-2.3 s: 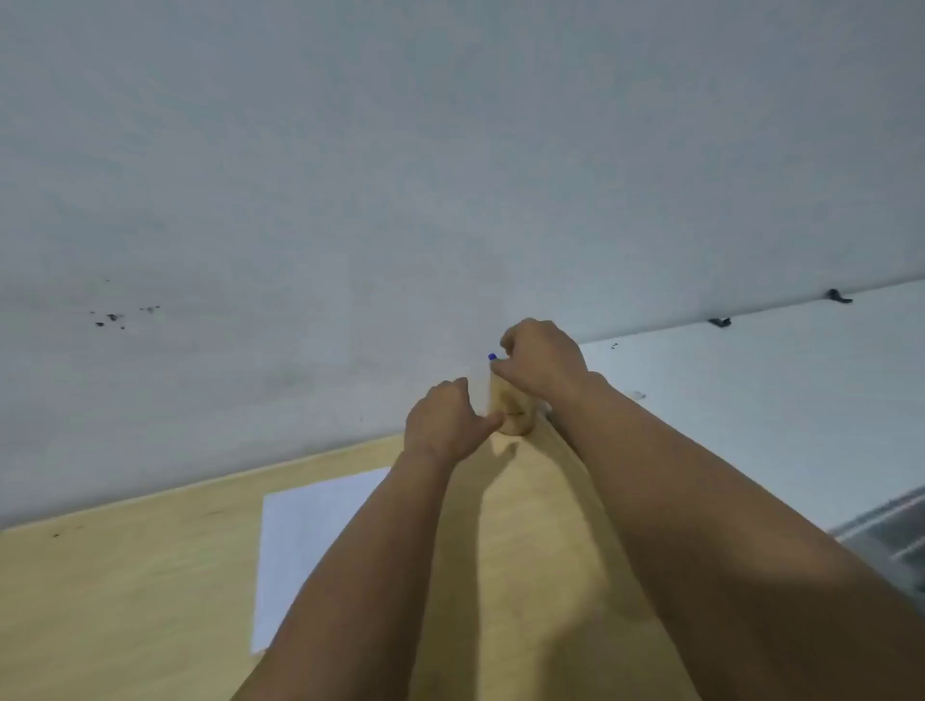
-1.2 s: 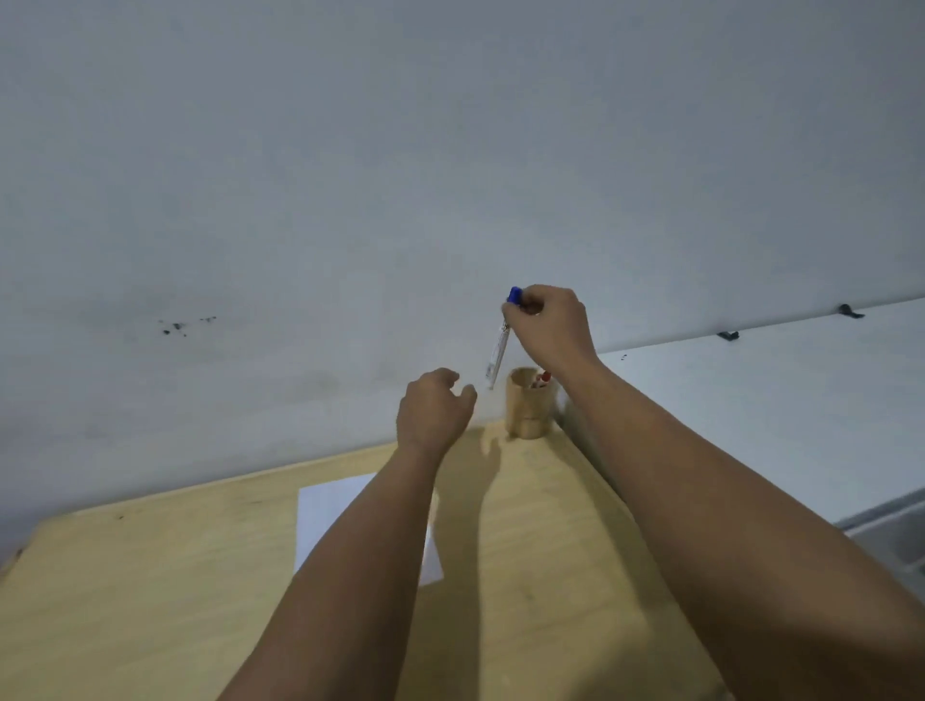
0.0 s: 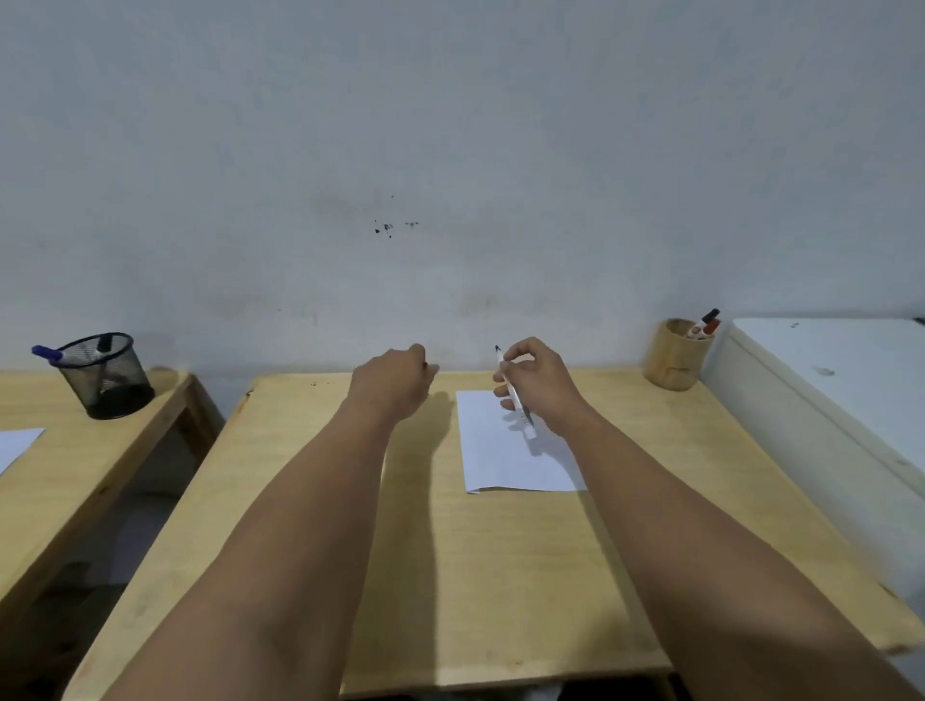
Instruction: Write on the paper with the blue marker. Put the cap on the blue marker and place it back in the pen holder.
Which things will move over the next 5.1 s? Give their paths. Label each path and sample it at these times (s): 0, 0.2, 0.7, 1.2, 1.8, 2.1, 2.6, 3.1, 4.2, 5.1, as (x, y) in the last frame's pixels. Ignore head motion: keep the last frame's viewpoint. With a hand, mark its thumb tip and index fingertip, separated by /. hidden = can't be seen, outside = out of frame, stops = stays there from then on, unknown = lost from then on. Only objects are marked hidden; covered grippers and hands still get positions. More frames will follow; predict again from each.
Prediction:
blue marker with white barrel: (515, 395) (528, 361) (544, 353) (497, 381) (496, 371) (499, 382) (494, 383) (490, 384) (515, 360) (528, 373)
blue marker cap: hidden hidden hidden (434, 401) (434, 401) (434, 401) (434, 401) (434, 401) (434, 399) (498, 344)
left hand: (426, 360)/(410, 371) (434, 392)/(424, 395) (456, 407)/(446, 389) (473, 466)/(434, 449) (479, 477)/(435, 416) (481, 485)/(435, 415) (481, 487)/(434, 414) (481, 486)/(434, 414) (435, 399)/(438, 393) (490, 334)/(497, 332)
right hand: (507, 366)/(507, 363) (518, 356)/(508, 345) (516, 346)/(507, 350) (471, 380)/(467, 388) (466, 375)/(467, 386) (473, 380)/(477, 398) (466, 382)/(468, 396) (462, 385)/(463, 399) (479, 365)/(486, 363) (526, 380)/(518, 363)

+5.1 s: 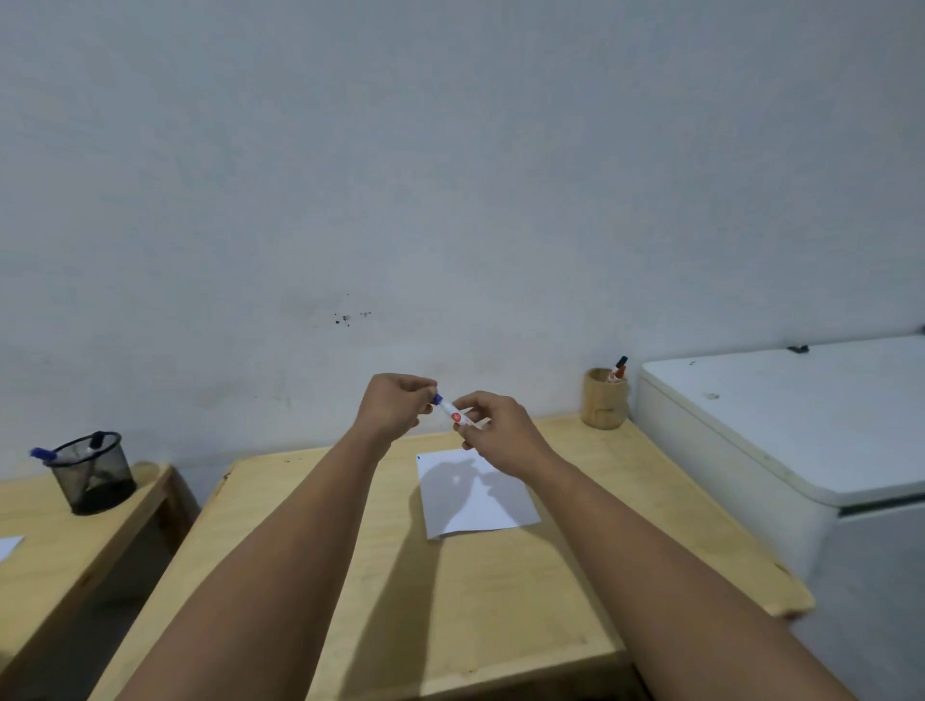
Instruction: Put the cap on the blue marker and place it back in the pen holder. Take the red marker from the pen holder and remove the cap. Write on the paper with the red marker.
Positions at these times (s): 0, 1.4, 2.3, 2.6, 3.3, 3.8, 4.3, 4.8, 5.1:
blue marker with white barrel: (462, 419) (599, 369) stops
blue marker cap: (437, 399) (600, 348) (604, 358) stops
red marker with white barrel: hidden hidden (613, 371) (610, 348) (473, 423) (445, 420) (476, 412) (474, 415) (455, 428)
red marker cap: hidden hidden (631, 339) (629, 294) (429, 388) hidden hidden hidden (379, 464)
left hand: (428, 391)/(435, 389) (624, 403)/(595, 379) (614, 402)/(588, 379) (582, 369)/(556, 353) (425, 364)/(428, 401) (353, 390)/(353, 414) (378, 465)/(372, 472) (420, 479)/(415, 462) (439, 507)/(421, 502)
right hand: (461, 425)/(453, 412) (599, 347)/(606, 341) (620, 342)/(622, 347) (618, 297)/(617, 303) (436, 400)/(434, 400) (443, 430)/(441, 428) (465, 410)/(451, 400) (449, 414)/(440, 423) (426, 422)/(426, 435)

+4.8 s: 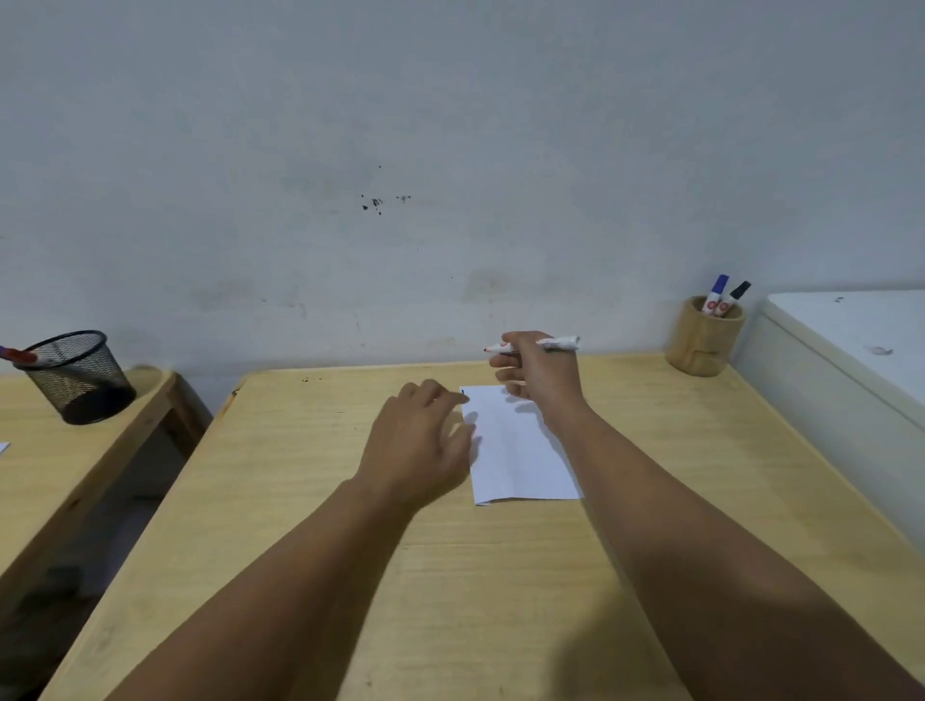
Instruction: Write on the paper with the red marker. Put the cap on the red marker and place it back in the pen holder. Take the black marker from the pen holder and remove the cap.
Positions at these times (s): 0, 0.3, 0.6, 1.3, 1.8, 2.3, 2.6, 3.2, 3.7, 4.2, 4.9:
red marker with white barrel: (536, 345) (508, 359) (504, 375) (505, 373) (502, 372) (504, 368) (508, 366) (529, 369) (543, 387) (590, 381) (751, 267)
red marker cap: hidden (416, 400) (416, 400) (416, 400) (416, 400) (416, 400) (416, 400) (443, 366) (474, 325) (616, 273) (770, 217)
left hand: (467, 427)/(462, 403) (490, 462)/(466, 450) (488, 468)/(459, 431) (483, 485)/(428, 415) (483, 485)/(429, 414) (484, 482)/(428, 412) (448, 406)/(408, 373) (418, 374)/(428, 366) (466, 311)/(474, 311) (537, 314)/(556, 318) (716, 344)/(658, 298)
right hand: (509, 344)/(496, 354) (476, 351)/(476, 368) (474, 371)/(473, 384) (479, 373)/(487, 393) (473, 377)/(482, 395) (478, 380)/(485, 396) (464, 359)/(482, 378) (524, 351)/(501, 336) (516, 371)/(515, 351) (559, 362)/(554, 343) (751, 244)/(760, 234)

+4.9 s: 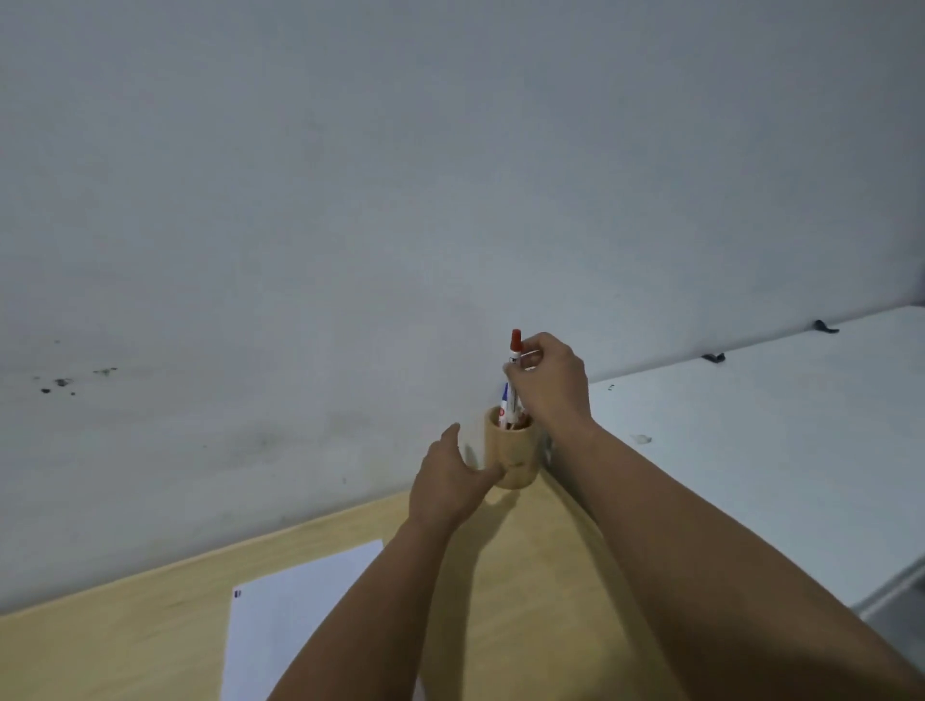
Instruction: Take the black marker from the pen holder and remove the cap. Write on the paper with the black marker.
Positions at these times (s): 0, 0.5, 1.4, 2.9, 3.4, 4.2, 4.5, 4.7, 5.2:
red marker with white barrel: (513, 387) (523, 422) stops
red marker cap: (516, 340) (528, 407) stops
black marker with white barrel: (521, 417) (521, 420) (440, 439) (334, 511) (308, 523) (300, 538) (308, 544) (301, 546) (294, 551)
black marker cap: (532, 397) (533, 396) (392, 407) (167, 636) (143, 662) stops
left hand: (507, 465)/(454, 421) (522, 462)/(493, 428) (345, 428)/(343, 449) (173, 643)/(159, 630) outside/(195, 700) outside/(164, 668) stops
right hand: (512, 363)/(518, 353) (523, 399)/(529, 382) (398, 416)/(386, 409) (287, 517)/(285, 519) (250, 527)/(265, 553) (242, 539)/(255, 568) (266, 567)/(280, 587) (260, 571)/(271, 592) (255, 576)/(259, 595)

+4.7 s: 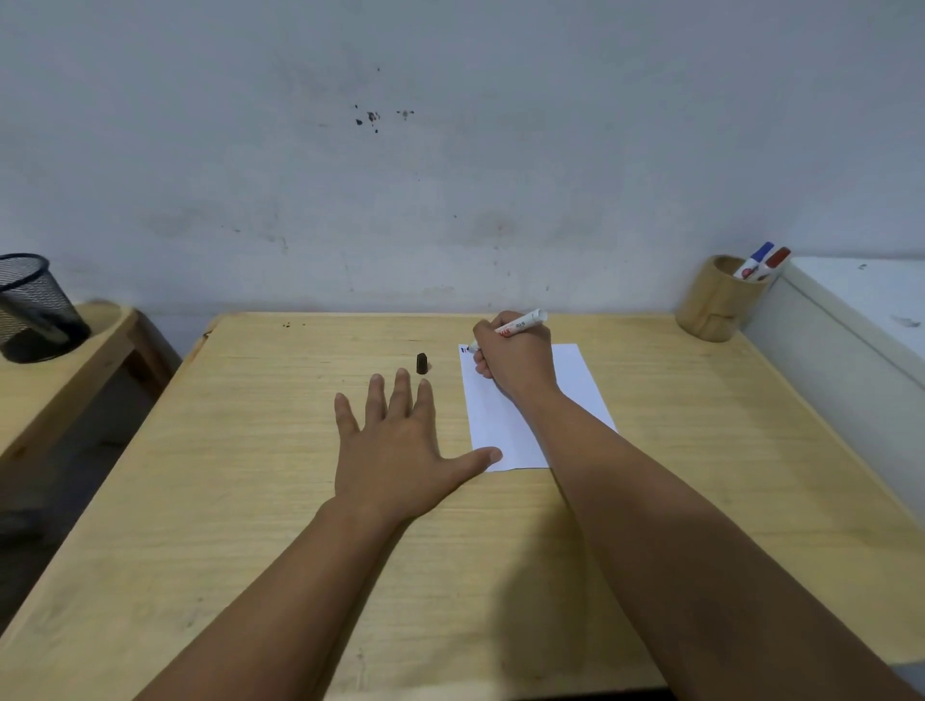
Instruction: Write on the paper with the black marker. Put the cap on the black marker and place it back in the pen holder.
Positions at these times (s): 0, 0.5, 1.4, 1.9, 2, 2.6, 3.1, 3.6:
black marker with white barrel: (512, 328) (509, 329) (509, 320) (549, 370) (563, 371) (635, 361) (798, 241) (765, 256)
black marker cap: (422, 363) (422, 363) (415, 358) (477, 306) (494, 305) (600, 304) (828, 174) (777, 235)
left hand: (495, 447)/(422, 376) (497, 448)/(422, 377) (417, 362)/(420, 353) (472, 284)/(478, 297) (488, 283)/(494, 295) (593, 285)/(600, 301) (706, 271)/(689, 223) (752, 314)/(711, 281)
right hand: (486, 335)/(490, 354) (483, 337)/(489, 351) (529, 320)/(509, 292) (534, 360)/(532, 340) (544, 360)/(542, 339) (608, 346)/(608, 330) (801, 209)/(813, 200) (760, 256)/(770, 244)

